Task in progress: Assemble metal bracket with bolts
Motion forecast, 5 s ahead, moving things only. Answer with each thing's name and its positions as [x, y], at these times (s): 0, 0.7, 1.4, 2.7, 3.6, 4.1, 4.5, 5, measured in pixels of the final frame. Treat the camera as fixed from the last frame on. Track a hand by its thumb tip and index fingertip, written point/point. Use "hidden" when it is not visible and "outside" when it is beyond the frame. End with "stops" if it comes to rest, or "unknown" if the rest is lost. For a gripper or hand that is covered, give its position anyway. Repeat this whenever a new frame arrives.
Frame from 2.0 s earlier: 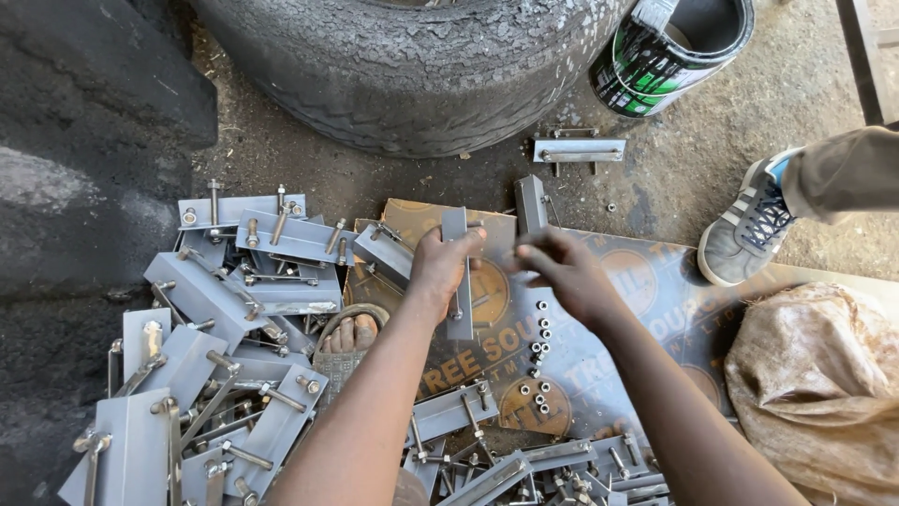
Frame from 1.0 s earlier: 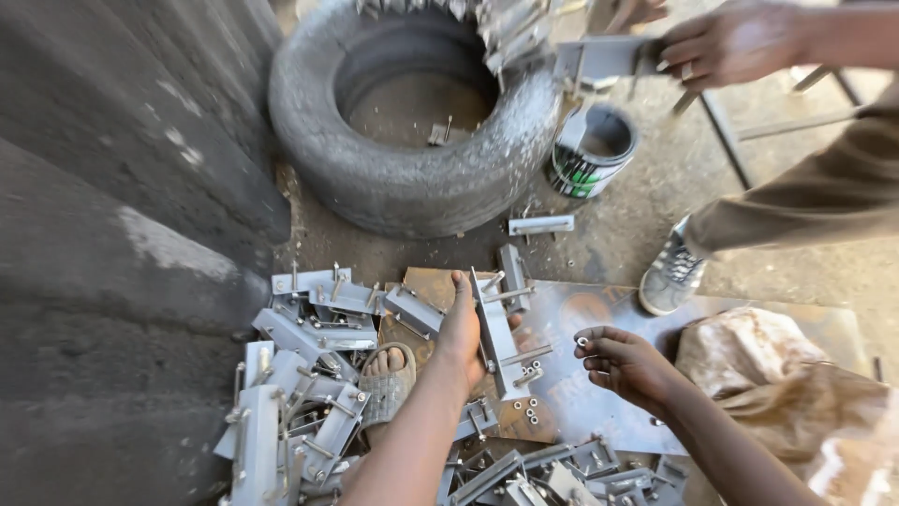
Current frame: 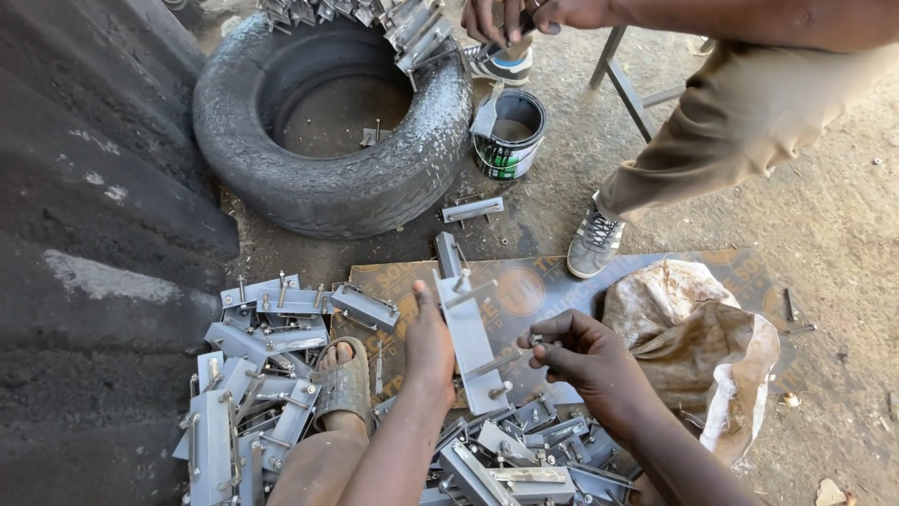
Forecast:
gray angle bracket with bolts: [471, 344] [458, 328] [468, 328] [458, 319] [438, 325] stops
small steel hex nut: [535, 340] [516, 336] [530, 347] [510, 324] [491, 324] [492, 330] [497, 335] [493, 327]
small steel hex nut: hidden hidden hidden hidden [507, 340] [497, 355] stops
left hand: [417, 284]/[469, 324] [405, 266]/[453, 306] [423, 264]/[450, 322] [401, 267]/[450, 286] [373, 271]/[430, 295] [381, 270]/[431, 299] [390, 268]/[436, 299] [378, 270]/[430, 297]
right hand: [533, 350]/[538, 339] [515, 348]/[515, 316] [527, 320]/[542, 370] [550, 327]/[549, 302] [507, 349]/[497, 333] [498, 363]/[493, 351] [494, 354]/[533, 375] [490, 367]/[489, 346]

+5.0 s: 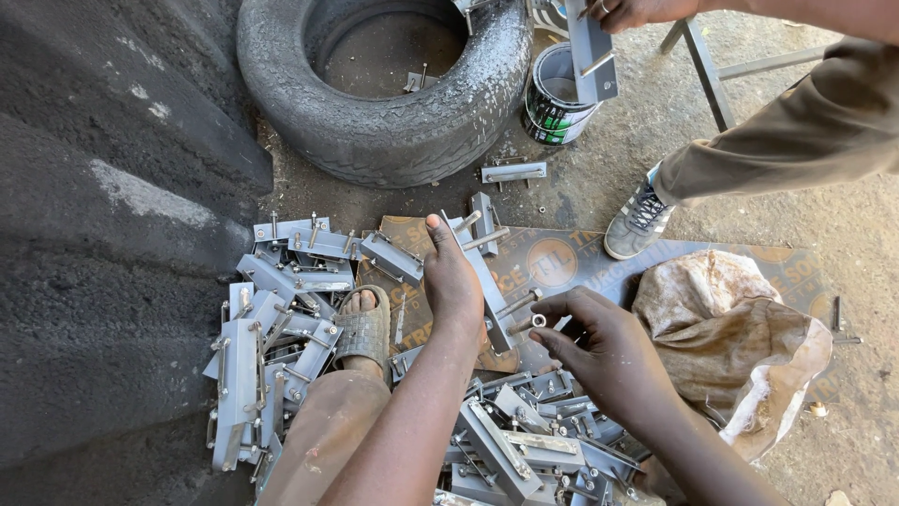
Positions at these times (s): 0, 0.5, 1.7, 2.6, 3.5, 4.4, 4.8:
right hand: [532, 334]/[532, 313] [543, 330]/[533, 313] [545, 334]/[541, 323] [539, 327]/[550, 347] [538, 338]/[538, 311] [524, 329]/[545, 320] [622, 247]/[606, 284]

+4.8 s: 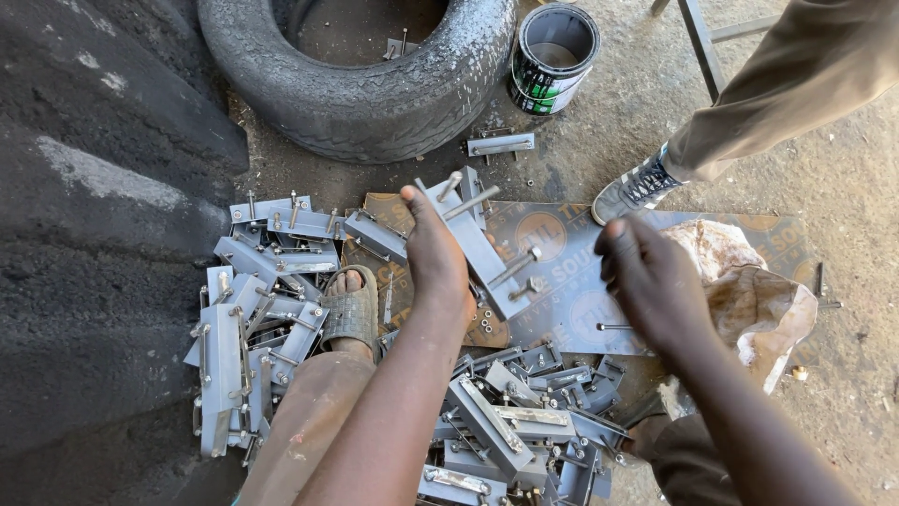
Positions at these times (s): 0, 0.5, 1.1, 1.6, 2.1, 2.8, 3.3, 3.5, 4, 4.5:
gray angle bracket with bolts: [476, 250] [498, 263] [448, 249] [453, 259] [489, 282] outside outside outside outside outside
small steel hex nut: [534, 253] [547, 270] [498, 258] [503, 269] [541, 301] hidden hidden hidden hidden hidden
small steel hex nut: [534, 285] [532, 286] [488, 287] [493, 297] [517, 333] outside outside outside outside outside
small steel hex nut: hidden hidden hidden hidden [557, 253] outside outside outside outside hidden
left hand: [404, 186]/[457, 211] [462, 208]/[488, 221] [407, 204]/[446, 213] [411, 217]/[448, 221] [450, 239]/[499, 249] outside outside outside outside outside
right hand: [615, 216]/[597, 256] [521, 244]/[534, 245] [486, 283]/[486, 282] [488, 273]/[488, 285] [554, 258]/[553, 243] outside/[581, 502] outside outside outside outside

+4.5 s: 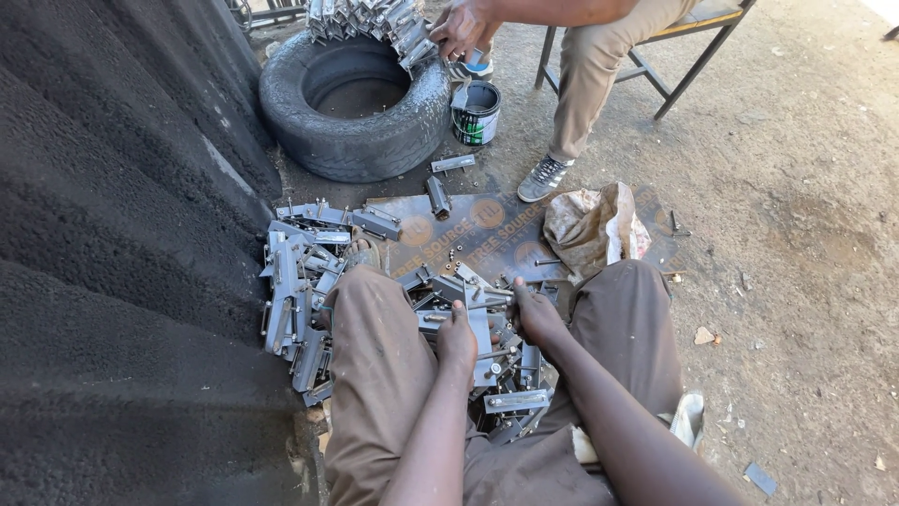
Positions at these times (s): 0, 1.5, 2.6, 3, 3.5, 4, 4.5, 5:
left hand: [475, 292]/[483, 308] [472, 292]/[484, 311] [464, 305]/[481, 325] [471, 302]/[491, 328] [475, 303]/[492, 327] [478, 298]/[495, 322] [489, 297]/[503, 319] [484, 298]/[497, 315]
right hand: [519, 278]/[508, 312] [500, 302]/[506, 282] [502, 294]/[508, 291] [503, 302]/[503, 297] [499, 302]/[500, 292] [501, 302]/[502, 280] [506, 283]/[514, 309] [499, 299]/[514, 289]

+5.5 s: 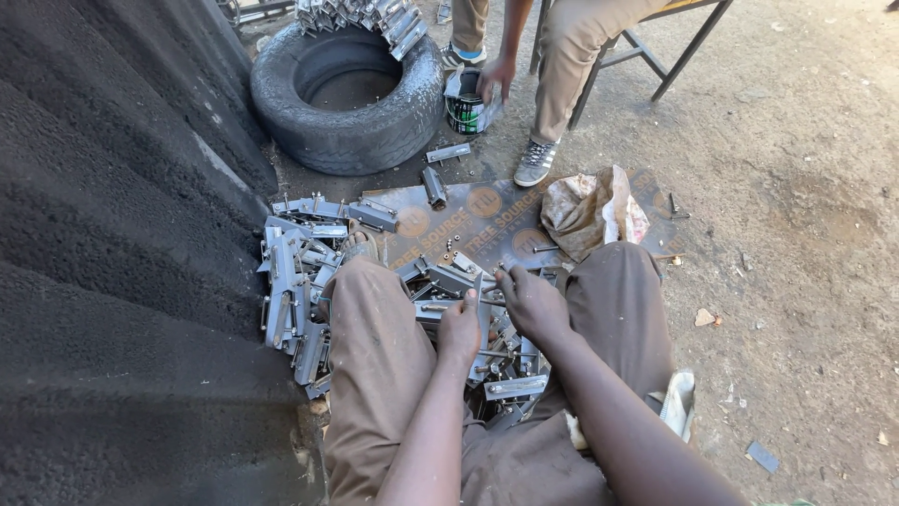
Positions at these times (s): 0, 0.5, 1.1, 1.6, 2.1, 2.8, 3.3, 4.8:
gray angle bracket with bolts: [480, 323] [480, 324] [479, 326] [479, 325] [479, 326] [477, 315] [293, 235] hidden
left hand: [481, 288]/[493, 306] [474, 292]/[488, 309] [475, 289]/[489, 310] [473, 291]/[489, 312] [482, 288]/[493, 306] [470, 269]/[474, 284] [301, 231]/[283, 235] unknown
right hand: [498, 272]/[507, 289] [495, 292]/[499, 273] [501, 280]/[507, 288] [501, 294]/[498, 282] [496, 280]/[509, 274] [496, 265]/[500, 269] [298, 249]/[310, 240] [278, 335]/[283, 340]

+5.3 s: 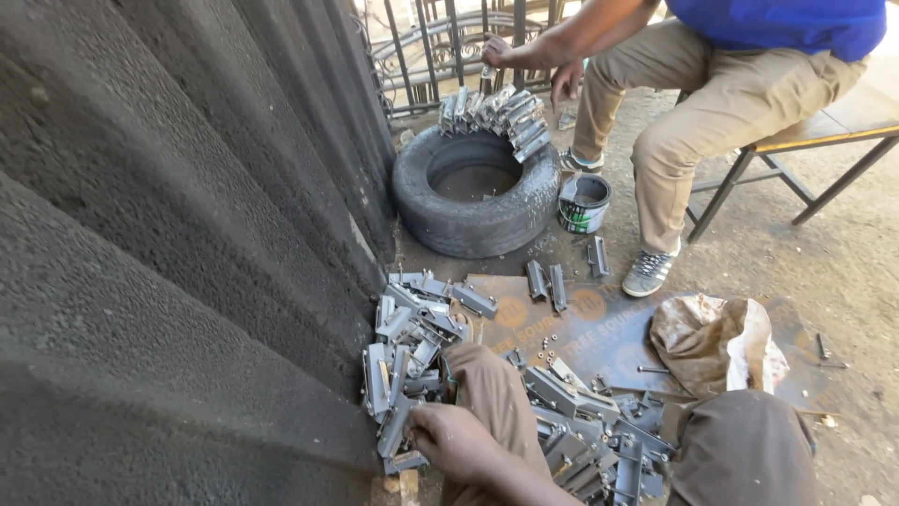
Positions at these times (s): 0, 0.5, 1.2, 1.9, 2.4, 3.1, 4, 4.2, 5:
gray angle bracket with bolts: [537, 280] [537, 280] [537, 280] [534, 281] [536, 289] [531, 266] [540, 262] [536, 258] [564, 257]
small steel hex nut: hidden hidden hidden hidden hidden [572, 311] [599, 259] [593, 255] [583, 253]
right hand: [416, 430]/[417, 442] [461, 398]/[451, 401] [555, 334]/[549, 335] [545, 345]/[539, 345] [530, 334]/[531, 336] [565, 304]/[568, 305] [601, 260]/[598, 258] [596, 256]/[594, 256] [580, 249]/[587, 264]

